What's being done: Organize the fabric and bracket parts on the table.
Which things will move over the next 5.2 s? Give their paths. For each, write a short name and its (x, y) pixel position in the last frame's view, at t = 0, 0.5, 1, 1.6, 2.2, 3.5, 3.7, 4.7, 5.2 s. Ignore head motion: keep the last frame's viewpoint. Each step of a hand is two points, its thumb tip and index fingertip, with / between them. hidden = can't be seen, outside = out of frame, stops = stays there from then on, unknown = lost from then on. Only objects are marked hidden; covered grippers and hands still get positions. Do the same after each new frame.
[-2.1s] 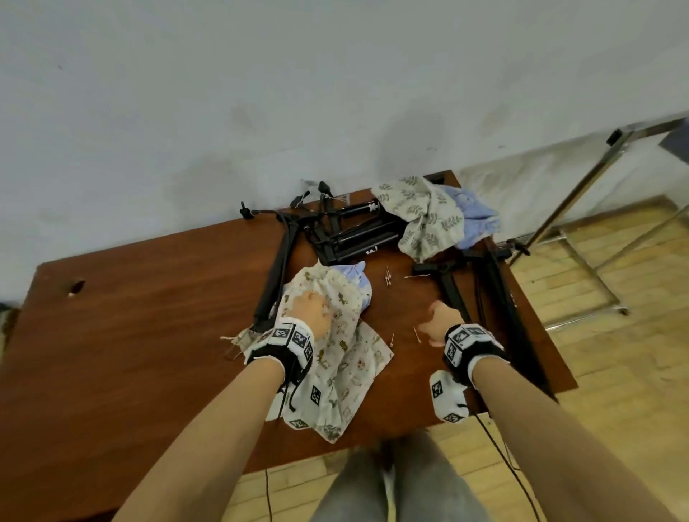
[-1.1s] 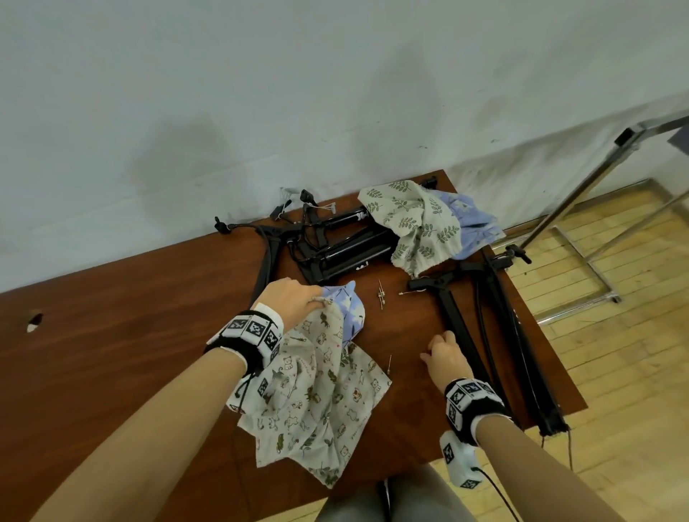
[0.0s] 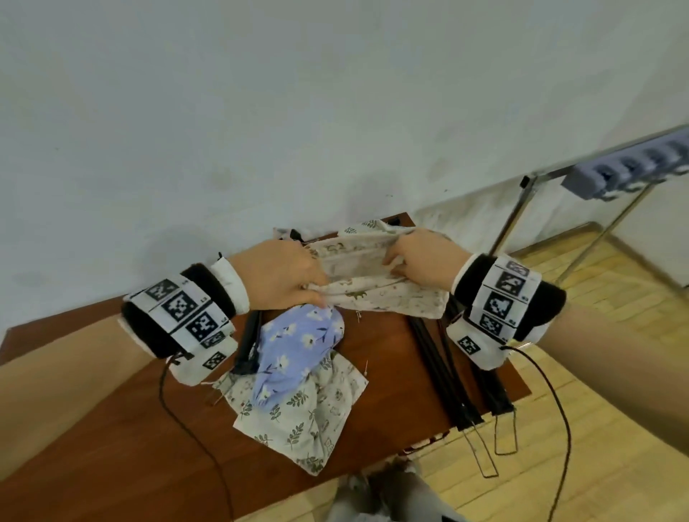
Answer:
cream cat-print drawstring bag: (371, 278) (394, 235) (433, 272) (514, 298) (368, 331) stops
blue floral drawstring bag: (294, 350) (294, 350) (294, 350) (294, 350) (314, 328) (308, 267) (319, 246) (321, 272) (327, 287)
left hand: (333, 300)/(321, 290) (335, 217)/(318, 226) (360, 238)/(317, 230) (409, 288)/(408, 280) (304, 328)/(301, 304) (320, 255)/(332, 252) (330, 238)/(344, 234) (310, 248)/(340, 247) (325, 247)/(355, 233)
right hand: (389, 259)/(380, 262) (415, 215)/(433, 230) (474, 240)/(502, 243) (537, 265)/(527, 259) (372, 340)/(380, 342) (340, 268)/(338, 275) (341, 280)/(368, 257) (433, 271)/(426, 277) (403, 276)/(405, 271)

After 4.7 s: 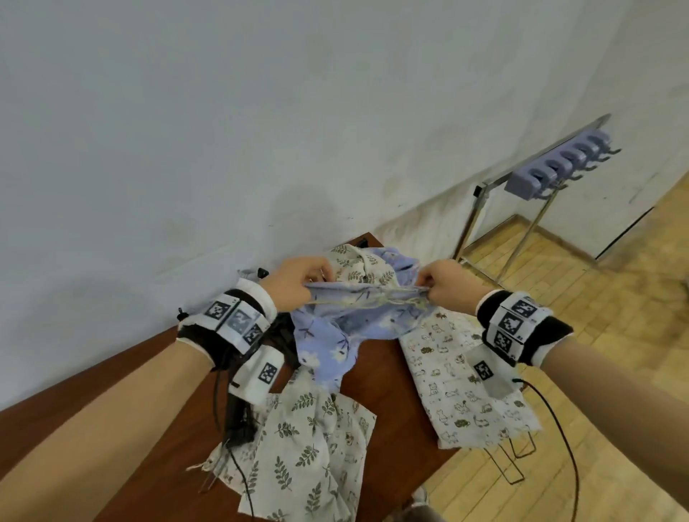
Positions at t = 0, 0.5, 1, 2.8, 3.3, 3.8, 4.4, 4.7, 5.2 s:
blue floral drawstring bag: (342, 323) (355, 339) (340, 345) (330, 349) (326, 355) (380, 324) (494, 372) (491, 376) (449, 356)
left hand: (302, 292)/(336, 285) (320, 288)/(346, 267) (336, 278)/(347, 280) (280, 313)/(318, 294) (335, 305)/(376, 265) (298, 336)/(310, 346) (496, 384)/(484, 330) (477, 351)/(481, 342) (425, 307)/(416, 310)
right hand: (431, 292)/(426, 299) (407, 304)/(409, 298) (355, 285)/(342, 294) (358, 342)/(351, 330) (354, 312)/(363, 300) (449, 279)/(429, 283) (528, 288)/(508, 295) (593, 353)/(567, 351) (495, 307)/(493, 308)

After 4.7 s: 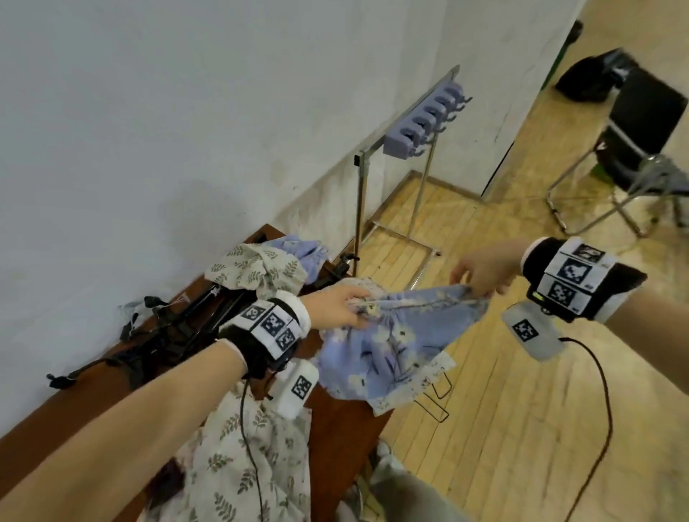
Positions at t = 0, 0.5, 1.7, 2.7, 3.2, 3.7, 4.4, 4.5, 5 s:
blue floral drawstring bag: (390, 344) (364, 314) (344, 358) stops
cream leaf-print drawstring bag: (242, 463) (242, 463) (250, 464) (218, 348) (193, 318) (219, 345) (242, 328) (245, 325) (304, 292)
left hand: (374, 324)/(378, 313) (330, 289)/(322, 295) (214, 412)/(208, 419) (224, 331)/(222, 327) (160, 252)/(177, 252) (129, 304)/(170, 309) (173, 324)/(197, 325) (182, 317)/(201, 322) (241, 280)/(243, 292)
right hand: (470, 293)/(451, 297) (393, 270)/(393, 271) (268, 346)/(277, 342) (221, 314)/(224, 320) (205, 255)/(204, 264) (261, 306)/(257, 319) (294, 266)/(284, 262) (304, 264)/(299, 265) (374, 247)/(393, 252)

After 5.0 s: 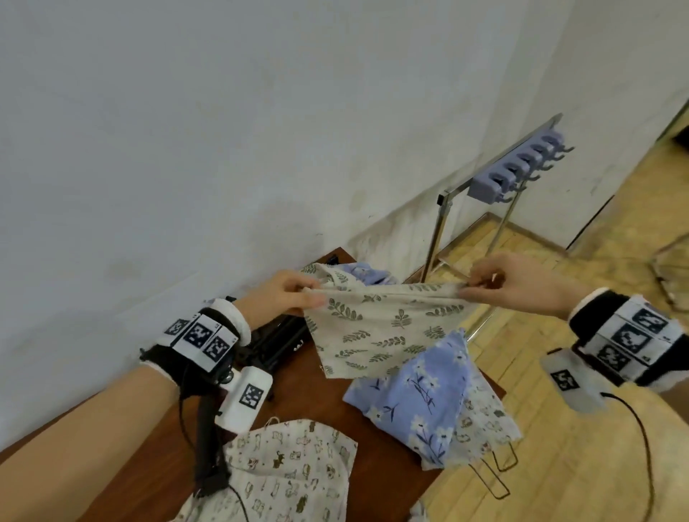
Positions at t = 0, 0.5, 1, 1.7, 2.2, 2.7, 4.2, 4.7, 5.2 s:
cream leaf-print drawstring bag: (382, 326) (448, 381) (452, 424) stops
cream cat-print drawstring bag: (285, 474) (285, 474) (291, 495) (302, 486) (307, 435) (308, 425) (370, 376) (365, 365) (386, 339)
left hand: (325, 303)/(328, 316) (370, 311)/(367, 308) (265, 425)/(254, 413) (252, 423)/(260, 420) (292, 369)/(286, 365) (296, 381)/(299, 349) (305, 420)/(318, 397) (311, 361)/(323, 352) (350, 305)/(342, 302)
right hand: (458, 294)/(479, 303) (463, 301)/(476, 279) (335, 357)/(333, 351) (325, 370)/(332, 371) (287, 365)/(280, 376) (303, 331)/(307, 340) (396, 344)/(387, 335) (399, 322)/(375, 317) (422, 307)/(427, 302)

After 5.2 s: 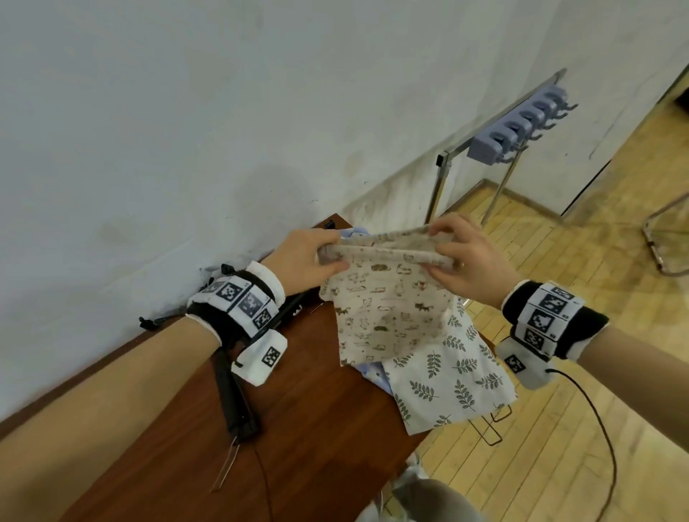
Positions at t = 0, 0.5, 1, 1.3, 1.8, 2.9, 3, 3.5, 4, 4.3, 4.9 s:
cream cat-print drawstring bag: (385, 299) (453, 280) (433, 354) (432, 358) (431, 358) (338, 442) stops
cream leaf-print drawstring bag: (323, 255) (323, 255) (323, 255) (323, 255) (323, 255) (323, 255) (323, 255) (316, 249) (316, 250) (294, 250) (314, 378)
left hand: (350, 264)/(342, 261) (396, 273)/(416, 261) (393, 299)/(361, 289) (400, 293)/(359, 311) (402, 320)/(405, 311) (304, 293)/(295, 280) (308, 281)/(298, 270) (332, 266)/(318, 258) (312, 227)/(313, 214) (266, 209)/(266, 207) (262, 361)/(254, 368)
right hand: (423, 264)/(428, 260) (523, 210)/(545, 231) (438, 278)/(455, 262) (428, 289)/(447, 301) (439, 291)/(438, 301) (349, 277)/(357, 266) (352, 272)/(362, 257) (344, 253)/(353, 248) (312, 223)/(320, 211) (350, 230)/(342, 217) (351, 372)/(344, 368)

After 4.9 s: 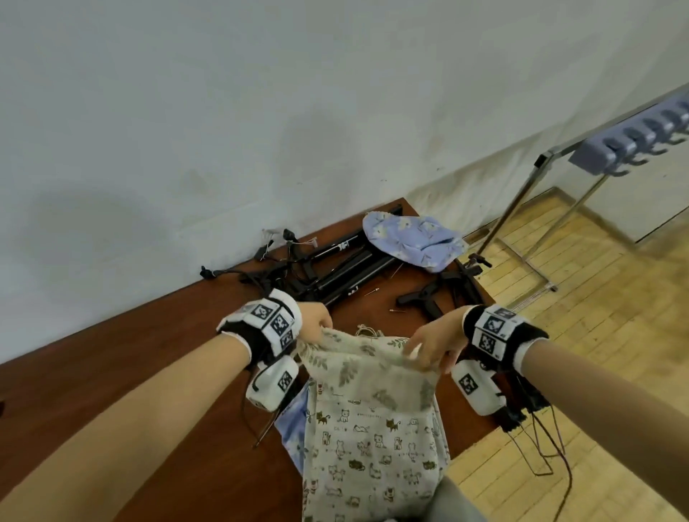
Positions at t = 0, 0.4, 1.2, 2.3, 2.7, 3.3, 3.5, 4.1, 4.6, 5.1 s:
cream leaf-print drawstring bag: (371, 366) (376, 378) (367, 357) (381, 299) (388, 311) (400, 325) (394, 327) (407, 308) (390, 396) (381, 386)
left hand: (324, 338)/(316, 343) (363, 337)/(349, 346) (346, 306)/(347, 303) (327, 305)/(328, 304) (361, 301)/(342, 299) (382, 358)/(366, 331) (370, 345)/(362, 330) (338, 287)/(336, 294) (349, 343)/(333, 341) (333, 332)/(337, 311)
right hand: (411, 368)/(400, 362) (400, 317)/(391, 306) (358, 301)/(360, 304) (408, 299)/(405, 299) (436, 296)/(414, 287) (417, 335)/(413, 303) (407, 335)/(410, 320) (462, 264)/(483, 272) (427, 335)/(431, 334) (447, 270)/(445, 255)

